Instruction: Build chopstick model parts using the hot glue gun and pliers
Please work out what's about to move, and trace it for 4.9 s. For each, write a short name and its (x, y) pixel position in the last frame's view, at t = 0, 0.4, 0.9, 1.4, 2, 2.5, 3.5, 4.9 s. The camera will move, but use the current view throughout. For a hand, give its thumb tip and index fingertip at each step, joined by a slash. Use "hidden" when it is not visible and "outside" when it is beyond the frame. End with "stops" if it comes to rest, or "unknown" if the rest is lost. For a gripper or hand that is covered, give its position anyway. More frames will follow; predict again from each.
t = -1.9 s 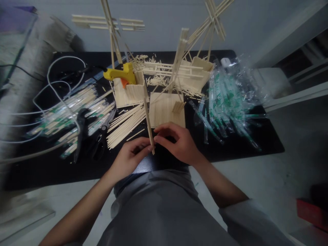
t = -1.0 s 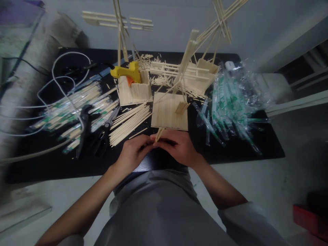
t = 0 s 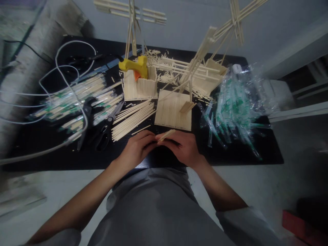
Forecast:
glued bundle of wooden chopsticks: (167, 135) (167, 135) (167, 135) (167, 137) (166, 138) (172, 126) (184, 123) (157, 133)
left hand: (158, 143)/(160, 142) (158, 143)/(160, 143) (157, 143)/(160, 143) (158, 143)/(160, 143) (158, 143)/(159, 142) (160, 144)/(161, 140) (161, 151)/(163, 146) (156, 141)/(159, 138)
right hand: (159, 143)/(155, 140) (158, 143)/(155, 140) (158, 143)/(155, 142) (159, 143)/(158, 143) (159, 143)/(159, 142) (159, 139)/(161, 137) (165, 138)/(171, 134) (155, 140)/(155, 137)

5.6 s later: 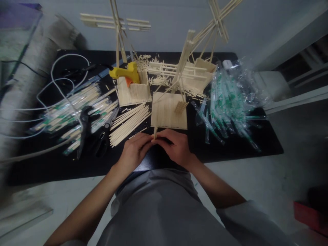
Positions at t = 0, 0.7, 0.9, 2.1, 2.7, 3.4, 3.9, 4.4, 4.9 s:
glued bundle of wooden chopsticks: (155, 133) (158, 133) (167, 127) (173, 126) (173, 125) (162, 129) (142, 139) stops
left hand: (154, 142)/(156, 139) (154, 143)/(157, 140) (155, 143)/(158, 140) (155, 143)/(156, 137) (153, 144)/(154, 143) (150, 141)/(151, 142) (137, 135)/(138, 135) (131, 135)/(132, 141) (132, 134)/(132, 141)
right hand: (153, 140)/(151, 140) (153, 141)/(152, 140) (157, 138)/(156, 138) (163, 132)/(164, 130) (160, 134)/(161, 133) (161, 132)/(156, 130) (154, 144)/(150, 146) stops

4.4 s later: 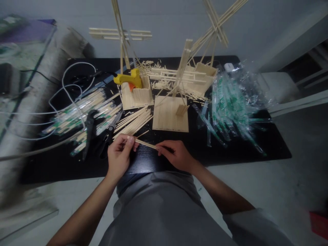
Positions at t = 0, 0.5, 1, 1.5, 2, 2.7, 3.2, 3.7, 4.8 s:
glued bundle of wooden chopsticks: (143, 143) (143, 143) (145, 142) (146, 143) (153, 136) (154, 135) (152, 136) (153, 137) (157, 121)
yellow hot glue gun: (130, 79) (130, 79) (130, 79) (130, 79) (130, 79) (130, 79) (129, 80) (90, 36) (102, 90)
left hand: (133, 137)/(134, 143) (134, 137)/(134, 144) (140, 138)/(140, 143) (142, 139)/(141, 143) (143, 139)/(143, 148) (122, 82)/(117, 74) (125, 83)/(116, 79) (97, 73)/(59, 54) (113, 95)/(115, 101)
right hand: (156, 148)/(154, 151) (157, 148)/(153, 150) (157, 148)/(153, 150) (159, 149)/(153, 149) (161, 142)/(156, 142) (162, 142)/(157, 142) (161, 143)/(156, 141) (161, 143)/(156, 142) (156, 120)/(155, 127)

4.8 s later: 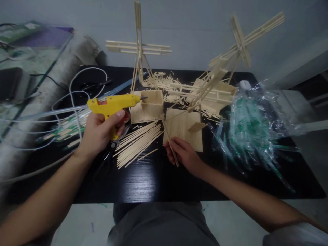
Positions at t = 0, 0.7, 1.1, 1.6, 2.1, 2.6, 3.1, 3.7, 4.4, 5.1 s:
glued bundle of wooden chopsticks: (170, 141) (177, 135) (175, 135) (174, 136) (174, 136) (173, 137) stops
yellow hot glue gun: (113, 105) (143, 140) (145, 142) (145, 144) (144, 142) (141, 139) (139, 135) (131, 129) (130, 129) (138, 134)
left hand: (126, 113)/(126, 117) (147, 143)/(148, 145) (148, 145)/(148, 147) (147, 147)/(148, 148) (146, 144)/(147, 146) (146, 143)/(146, 142) (142, 139)/(143, 140) (136, 133)/(135, 134) (136, 134)/(132, 139) (142, 136)/(140, 140)
right hand: (168, 141)/(166, 147) (177, 134)/(173, 140) (176, 136)/(171, 140) (175, 137)/(172, 141) (175, 137)/(171, 141) (175, 137)/(171, 142) stops

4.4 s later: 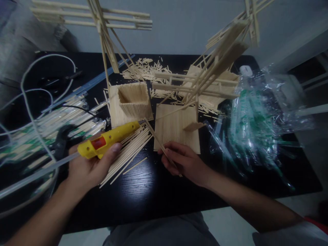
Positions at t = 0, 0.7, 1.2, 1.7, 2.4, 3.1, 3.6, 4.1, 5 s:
glued bundle of wooden chopsticks: (162, 147) (164, 147) (162, 148) (162, 151) (157, 155) (153, 162) stops
yellow hot glue gun: (109, 139) (119, 145) (99, 130) (104, 116) (114, 91) stops
left hand: (116, 145)/(113, 150) (122, 149)/(122, 152) (109, 136)/(107, 136) unknown
right hand: (164, 148)/(159, 153) (165, 148)/(160, 152) (164, 151)/(159, 155) (164, 154)/(160, 159) (165, 160)/(162, 169) (163, 167)/(162, 179) (163, 170)/(162, 182) stops

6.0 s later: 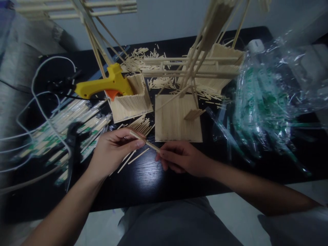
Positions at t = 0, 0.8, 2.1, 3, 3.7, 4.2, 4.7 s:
glued bundle of wooden chopsticks: (153, 146) (156, 148) (161, 147) (161, 146) (158, 151) (158, 151) (158, 149)
left hand: (146, 142)/(143, 140) (146, 144)/(144, 141) (134, 137)/(129, 137) (109, 121)/(114, 135) (147, 148)/(147, 146) (145, 148)/(148, 146) (146, 145)/(143, 135)
right hand: (158, 153)/(157, 161) (160, 154)/(159, 162) (161, 153)/(161, 153) (159, 151)/(161, 154) (158, 156)/(158, 158) stops

